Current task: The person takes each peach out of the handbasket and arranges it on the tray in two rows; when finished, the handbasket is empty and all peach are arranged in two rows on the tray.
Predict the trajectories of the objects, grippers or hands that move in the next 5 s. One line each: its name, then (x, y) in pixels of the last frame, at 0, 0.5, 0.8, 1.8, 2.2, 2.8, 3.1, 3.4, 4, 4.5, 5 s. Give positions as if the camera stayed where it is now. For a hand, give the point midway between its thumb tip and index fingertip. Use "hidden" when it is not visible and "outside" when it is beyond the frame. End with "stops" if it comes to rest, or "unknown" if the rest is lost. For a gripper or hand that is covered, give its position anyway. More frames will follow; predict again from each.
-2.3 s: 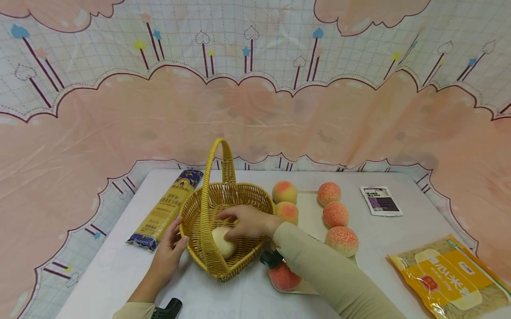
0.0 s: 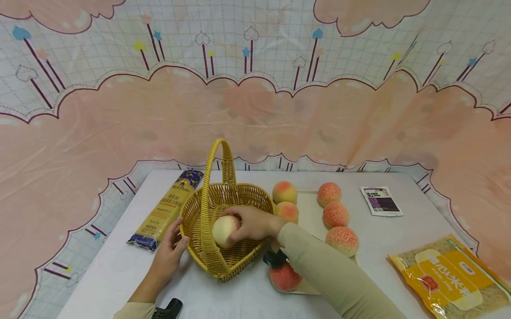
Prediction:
pale yellow and pink peach: (226, 231) (232, 225) (236, 224) (259, 221) (275, 222) (300, 228) (308, 231) (316, 236) (330, 248) (340, 256) (351, 266)
right hand: (220, 229) (226, 222) (228, 220) (253, 216) (269, 218) (294, 224) (302, 227) (308, 231) (323, 243) (333, 249) (344, 258)

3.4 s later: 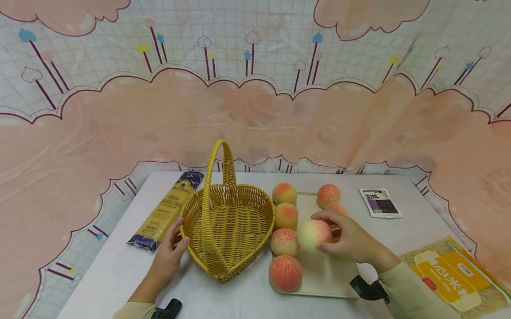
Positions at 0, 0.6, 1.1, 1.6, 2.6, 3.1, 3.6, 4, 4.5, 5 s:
pale yellow and pink peach: (315, 237) (330, 248) (339, 257) (350, 267) (350, 272) stops
right hand: (308, 231) (322, 243) (332, 250) (344, 258) (345, 266) stops

